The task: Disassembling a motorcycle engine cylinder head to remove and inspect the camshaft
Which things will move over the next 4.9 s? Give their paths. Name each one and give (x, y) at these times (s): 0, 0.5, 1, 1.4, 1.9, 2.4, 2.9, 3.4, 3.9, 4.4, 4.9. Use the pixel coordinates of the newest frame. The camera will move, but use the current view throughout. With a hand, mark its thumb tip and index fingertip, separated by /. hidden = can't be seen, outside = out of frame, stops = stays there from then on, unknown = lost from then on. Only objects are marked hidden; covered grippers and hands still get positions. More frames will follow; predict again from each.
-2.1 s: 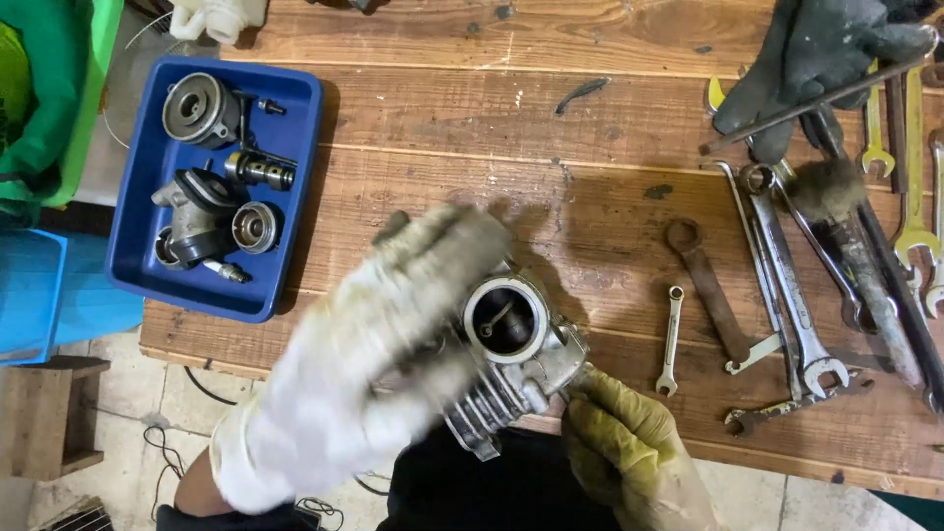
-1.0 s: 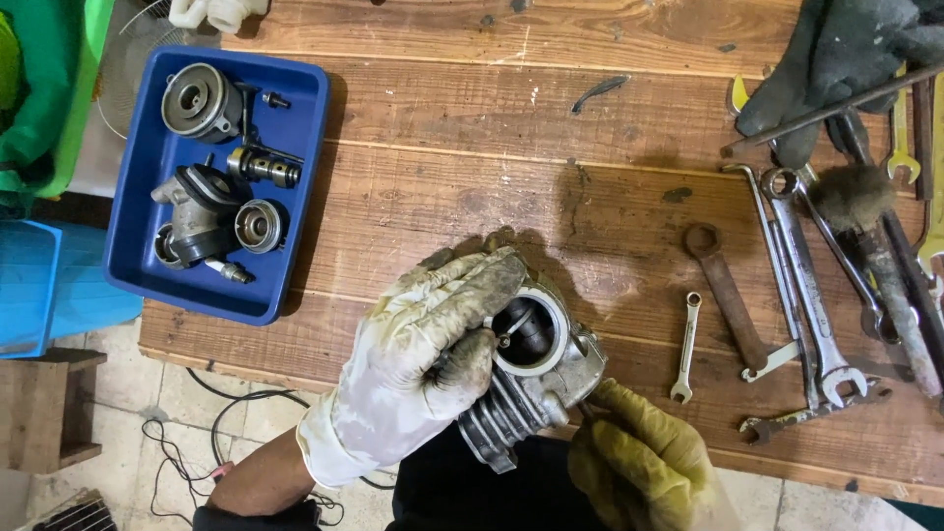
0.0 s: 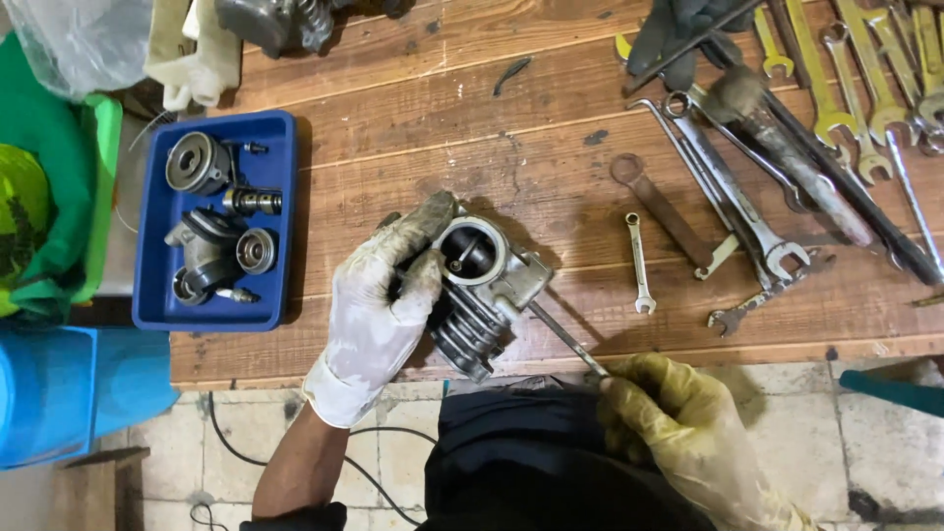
finned metal cylinder head: (478, 292) (480, 278) (474, 253) (464, 237) (474, 235) (475, 234) (469, 233) (464, 235) (457, 235) (455, 257) (464, 253)
long threaded steel rod: (569, 341) (560, 325) (537, 265) (520, 226) (540, 224) (546, 230) (533, 222) (539, 228) (585, 243) (648, 145) (637, 125)
left hand: (438, 258)/(446, 209) (485, 311)/(512, 250) (461, 255)/(461, 176) (456, 223)/(464, 156) (471, 215)/(485, 152) (471, 218)/(488, 154) (464, 220)/(482, 162) (456, 220)/(472, 166) (443, 224)/(459, 158) (460, 267)/(473, 198) (504, 285)/(498, 211)
right hand: (610, 384)/(604, 388) (603, 386)/(608, 349) (584, 316)/(594, 280) (586, 270)/(582, 243) (591, 255)/(579, 246) (585, 270)/(585, 227) (601, 307)/(586, 251) (573, 255)/(602, 228) (636, 304)/(641, 295) (704, 173)/(700, 159) (667, 152)/(674, 153)

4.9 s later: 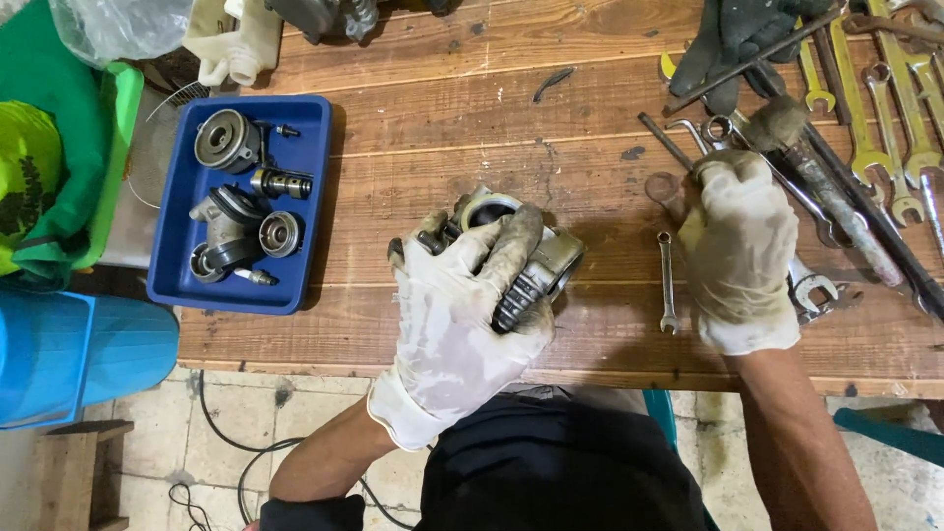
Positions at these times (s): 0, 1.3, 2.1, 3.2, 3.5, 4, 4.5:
finned metal cylinder head: (504, 258) (490, 281) (529, 285) (519, 274) (490, 235) (477, 234) (475, 236)
left hand: (541, 293)/(544, 219) (431, 290)/(454, 233) (466, 237)/(486, 229) (524, 355)/(419, 227) (442, 228)/(391, 149) (421, 205)/(388, 137) (429, 240)/(372, 165)
right hand: (702, 176)/(709, 178) (493, 333)/(563, 262) (538, 459)/(586, 382) (591, 284)/(603, 246) (563, 244)/(562, 201) (544, 249)/(548, 202) (540, 256)/(551, 210)

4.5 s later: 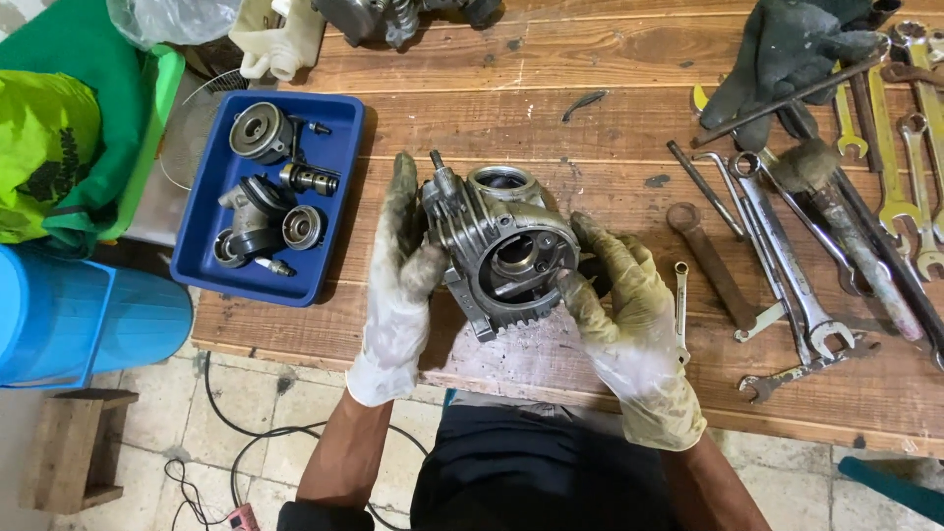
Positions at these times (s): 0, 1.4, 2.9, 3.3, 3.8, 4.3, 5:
left hand: (454, 246)/(406, 167) (493, 294)/(422, 197) (504, 289)/(418, 196) (498, 296)/(418, 198) (464, 307)/(397, 203) (253, 237)/(241, 206) (298, 183)/(319, 175)
right hand: (561, 272)/(576, 227) (514, 374)/(511, 254) (550, 336)/(542, 275) (537, 315)/(542, 236) (560, 348)/(554, 243) (565, 330)/(600, 275) (555, 333)/(565, 292)

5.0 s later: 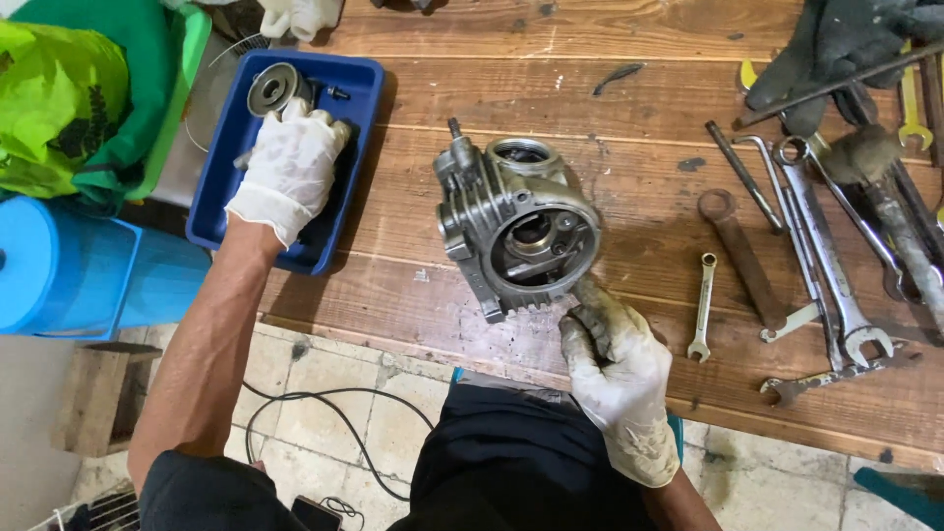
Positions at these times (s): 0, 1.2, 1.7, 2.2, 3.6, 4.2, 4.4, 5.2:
steel camshaft with bearing: hidden (328, 138) (413, 242) stops
left hand: (315, 154)/(336, 146) (319, 171)/(348, 130) (412, 237)/(413, 233) (416, 243)/(414, 233) (424, 252)/(416, 227) stops
right hand: (570, 323)/(583, 281) (579, 318)/(580, 289) (583, 312)/(583, 292) (588, 306)/(587, 287) (594, 317)/(594, 287) stops

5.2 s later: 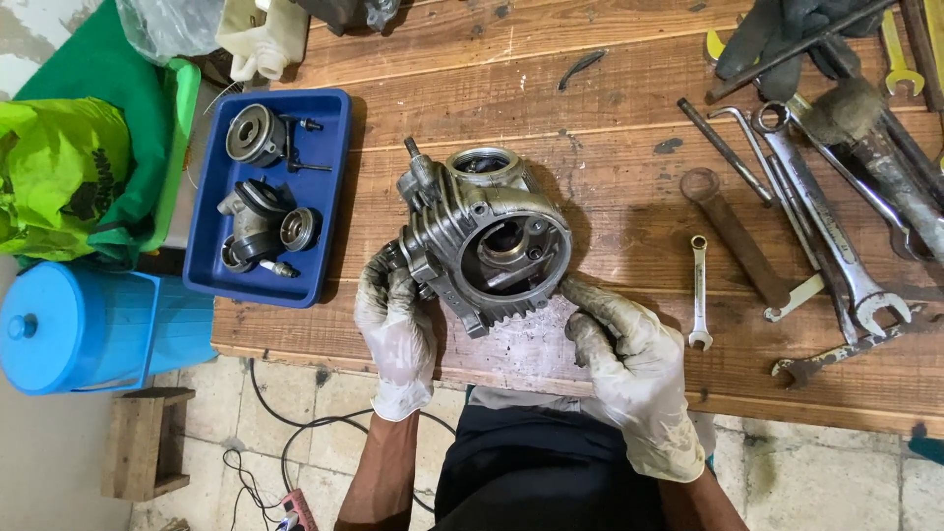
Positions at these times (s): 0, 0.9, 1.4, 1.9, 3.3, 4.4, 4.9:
steel camshaft with bearing: (395, 265) (397, 266) (404, 273) (408, 267) (417, 279) (362, 274) (356, 223)
left hand: (403, 272)/(397, 248) (403, 271)/(397, 257) (401, 269)/(393, 256) (402, 272)/(398, 248) (412, 282)/(411, 257) (356, 298)/(336, 253) (349, 228)/(310, 193)
right hand: (579, 322)/(575, 286) (573, 311)/(571, 290) (562, 319)/(555, 306) (569, 327)/(567, 298) (574, 321)/(567, 285) (562, 323)/(563, 290) (551, 328)/(563, 280)

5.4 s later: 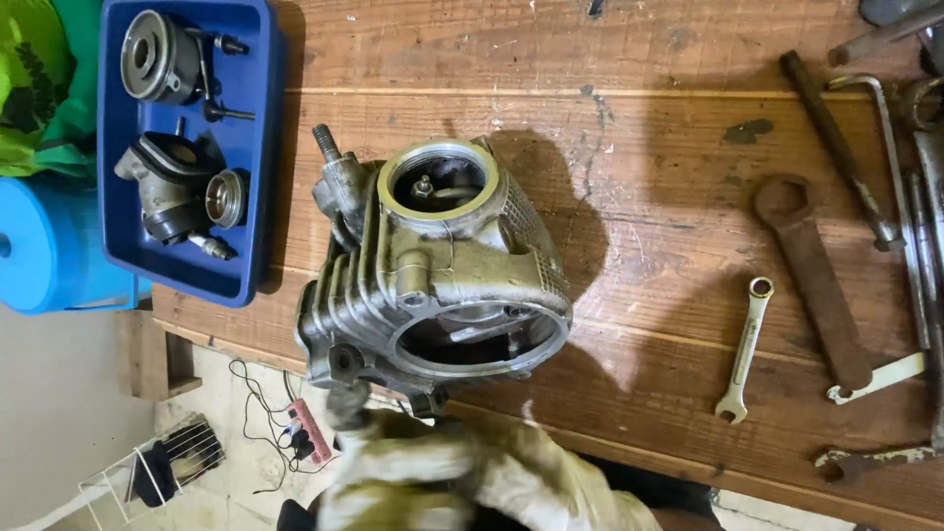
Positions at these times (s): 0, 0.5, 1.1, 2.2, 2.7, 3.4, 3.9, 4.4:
finned metal cylinder head: (435, 273) (435, 273) (391, 244) (439, 296) (439, 306) (435, 319) stops
steel camshaft with bearing: (351, 409) (493, 513) (594, 393) (608, 380) (607, 380) (585, 490) outside (578, 512)
left hand: (248, 347)/(193, 301) (354, 364)/(254, 297) (284, 228)/(275, 141) (381, 361)/(340, 247) (363, 449)/(284, 275) outside outside/(555, 523) (523, 496)/(553, 443)
right hand: outside/(373, 475) (521, 521)/(491, 443) (585, 422)/(603, 359) (593, 418)/(617, 374) (582, 419)/(635, 352) outside/(605, 458) outside/(646, 517) outside/(660, 512)

